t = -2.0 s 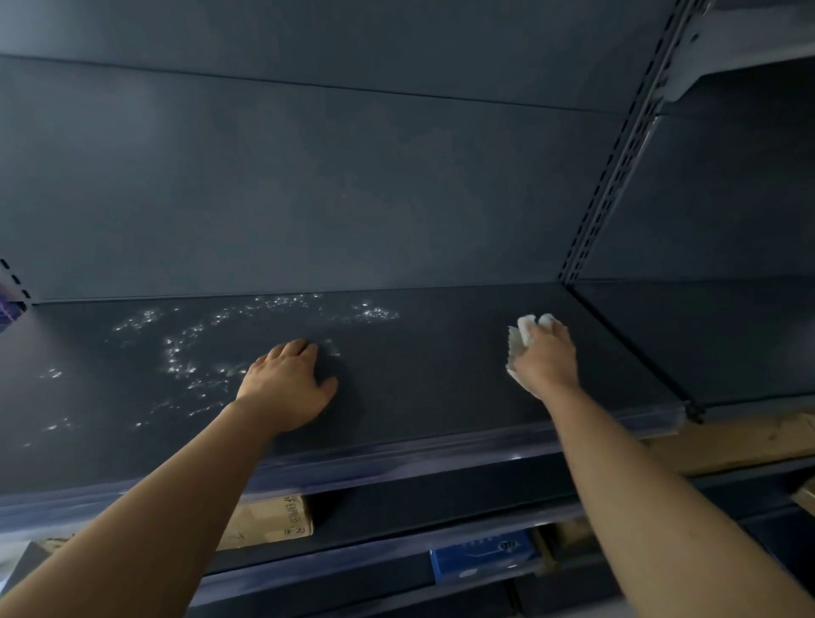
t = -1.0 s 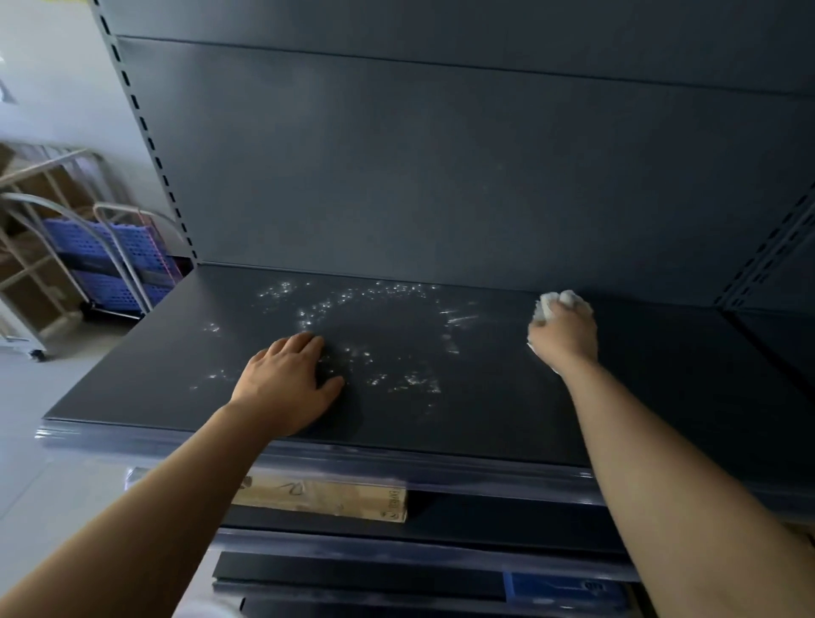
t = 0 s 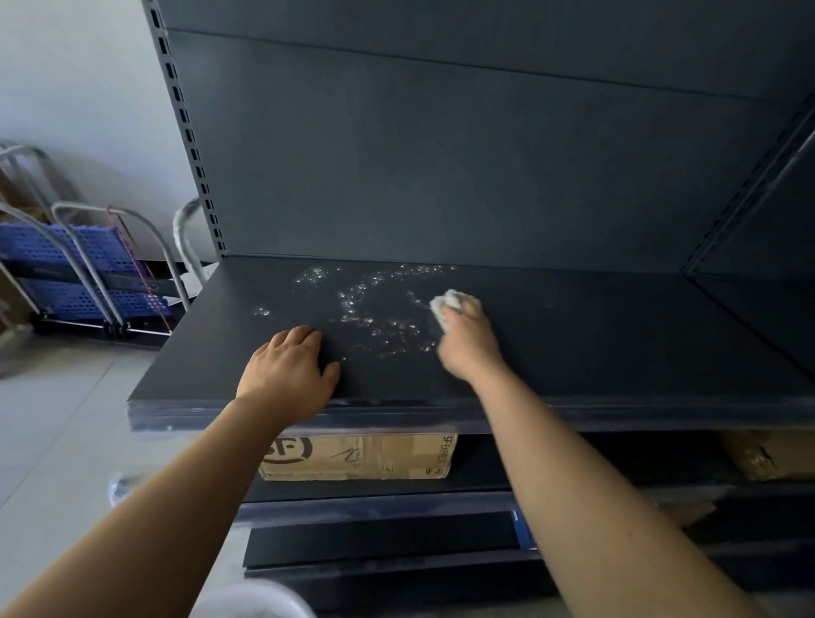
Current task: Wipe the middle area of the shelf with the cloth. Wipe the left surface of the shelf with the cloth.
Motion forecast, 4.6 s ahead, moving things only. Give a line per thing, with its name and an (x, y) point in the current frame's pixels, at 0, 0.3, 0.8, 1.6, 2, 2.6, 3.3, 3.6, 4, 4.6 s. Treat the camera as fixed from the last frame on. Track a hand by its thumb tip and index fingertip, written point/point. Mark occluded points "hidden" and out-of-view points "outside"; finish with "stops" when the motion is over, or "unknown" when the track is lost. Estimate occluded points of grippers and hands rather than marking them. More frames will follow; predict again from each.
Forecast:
light grey cloth: (448, 306) (474, 304) (439, 329) (547, 333) (577, 302) (522, 282) (343, 274) (480, 291) (336, 302) (451, 330)
left hand: (338, 358)/(322, 334) (334, 360)/(321, 340) (336, 360)/(323, 341) (409, 333)/(398, 321) (410, 333)/(397, 314) (342, 323)/(329, 304) (319, 324)/(313, 298) (278, 336)/(268, 312) (257, 346)/(253, 327) (257, 354)/(249, 339)
right hand: (456, 338)/(436, 313) (491, 330)/(474, 292) (454, 342)/(458, 290) (556, 326)/(546, 334) (584, 315)/(584, 308) (524, 276)/(524, 275) (357, 273)/(341, 260) (473, 277)/(479, 294) (346, 313)/(330, 301) (445, 364)/(448, 336)

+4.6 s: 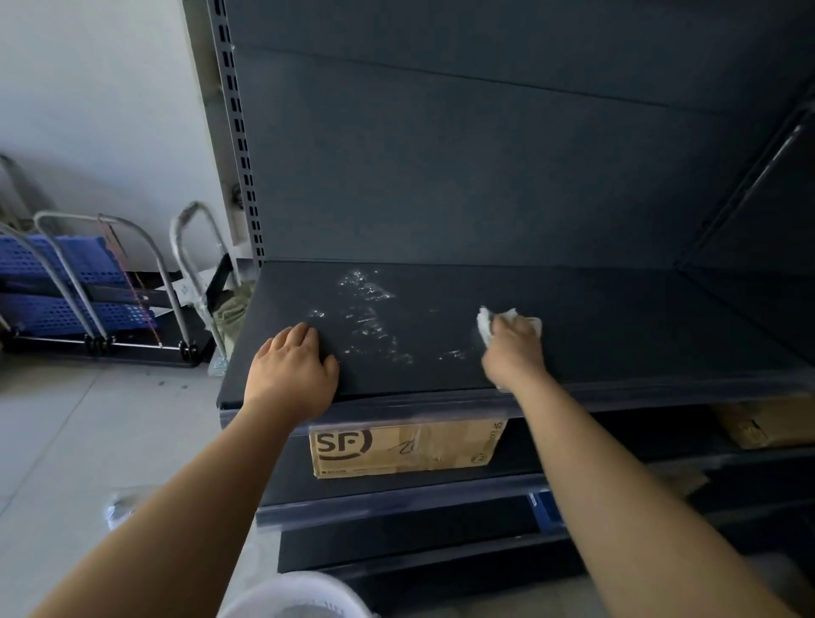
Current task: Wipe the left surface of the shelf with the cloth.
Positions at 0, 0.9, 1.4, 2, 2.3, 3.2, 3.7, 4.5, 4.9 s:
light grey cloth: (497, 325) (478, 301) (461, 289) (369, 260) (353, 263) (314, 304) (385, 323) (423, 299) (351, 287)
left hand: (331, 353)/(315, 340) (317, 341)/(306, 341) (294, 334)/(274, 323) (274, 338)/(265, 323) (269, 344)/(263, 321) (253, 369)/(248, 349) (247, 383)/(235, 370) (261, 363)/(250, 364) (273, 360)/(250, 355)
right hand: (495, 355)/(491, 331) (488, 326)/(469, 300) (470, 289)/(467, 279) (367, 253)/(366, 262) (360, 285)/(352, 257) (321, 317)/(311, 297) (394, 349)/(391, 330) (431, 300)/(421, 278) (362, 295)/(361, 284)

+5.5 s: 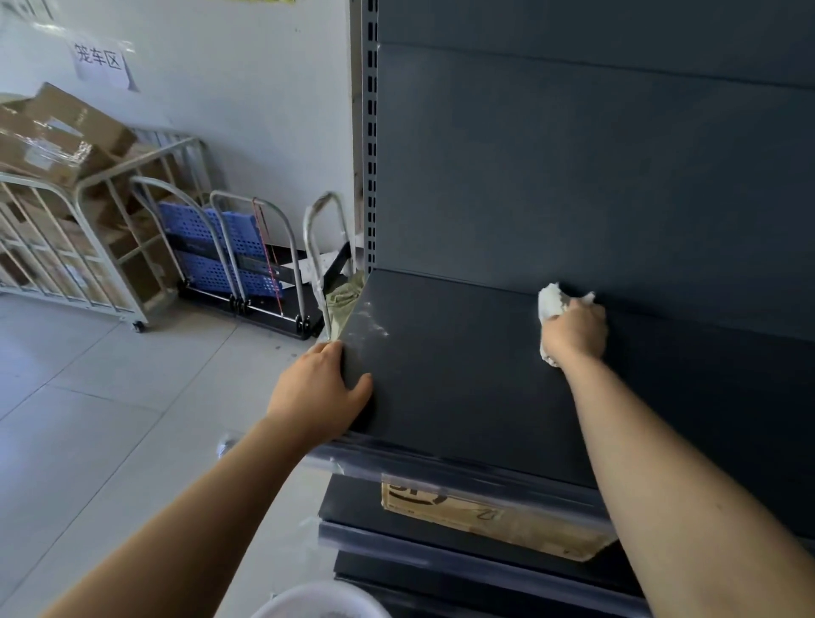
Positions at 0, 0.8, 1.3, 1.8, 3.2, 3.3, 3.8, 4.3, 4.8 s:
light grey cloth: (554, 310) (386, 300) (420, 328) (420, 328) (420, 322) (406, 318) (407, 315) (333, 342) (329, 365)
left hand: (371, 367)/(349, 356) (341, 390)/(339, 379) (344, 404)/(325, 408) (340, 403)/(320, 405) (337, 404)/(321, 407) (336, 405)/(328, 400) (317, 407)/(314, 423) (293, 416)/(269, 451) (277, 425)/(259, 462)
right hand: (556, 321)/(572, 308) (404, 305)/(379, 282) (435, 346)/(424, 320) (438, 346)/(427, 321) (435, 345)/(429, 316) (421, 345)/(417, 313) (421, 316)/(401, 304) (352, 343)/(341, 312) (322, 370)/(327, 359)

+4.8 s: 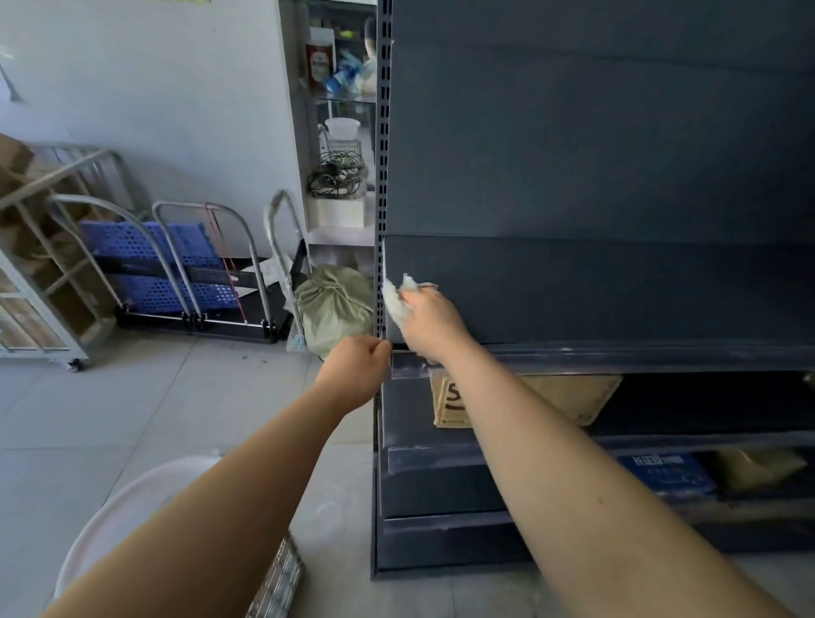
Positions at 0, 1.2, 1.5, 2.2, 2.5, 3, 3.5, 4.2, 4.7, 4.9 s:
light grey cloth: (399, 299) (521, 317) (470, 337) (438, 343) (457, 346) (567, 336) (707, 348) (726, 337) outside outside
left hand: (382, 343)/(376, 372) (367, 351)/(393, 325) (364, 354)/(394, 325) (368, 354)/(394, 329) (376, 362)/(401, 334) (451, 349)/(448, 311) (527, 355)/(513, 325) (700, 358)/(685, 321) (762, 353)/(736, 324) (765, 354)/(734, 322)
right hand: (398, 301)/(391, 298) (530, 346)/(525, 331) (478, 373)/(465, 362) (463, 380)/(435, 365) (480, 369)/(454, 336) (582, 348)/(570, 324) (709, 353)/(705, 330) (735, 357)/(731, 329) outside outside

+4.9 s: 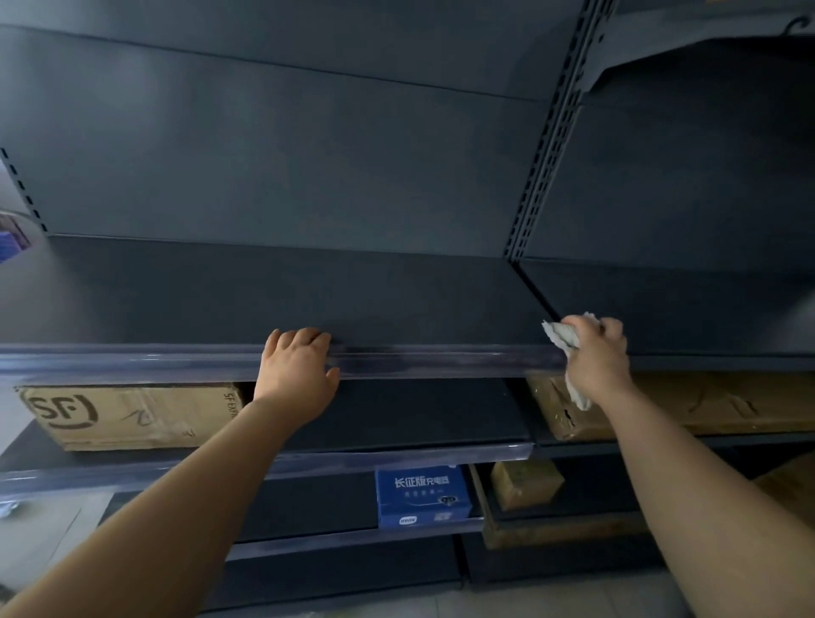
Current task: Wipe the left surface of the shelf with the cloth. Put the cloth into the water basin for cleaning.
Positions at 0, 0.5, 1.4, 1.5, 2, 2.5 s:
light grey cloth: (567, 344) (331, 347) outside outside outside outside
left hand: (336, 361)/(327, 328) (297, 329)/(277, 309) outside outside outside outside
right hand: (580, 355)/(564, 324) (321, 366)/(335, 309) outside outside outside outside

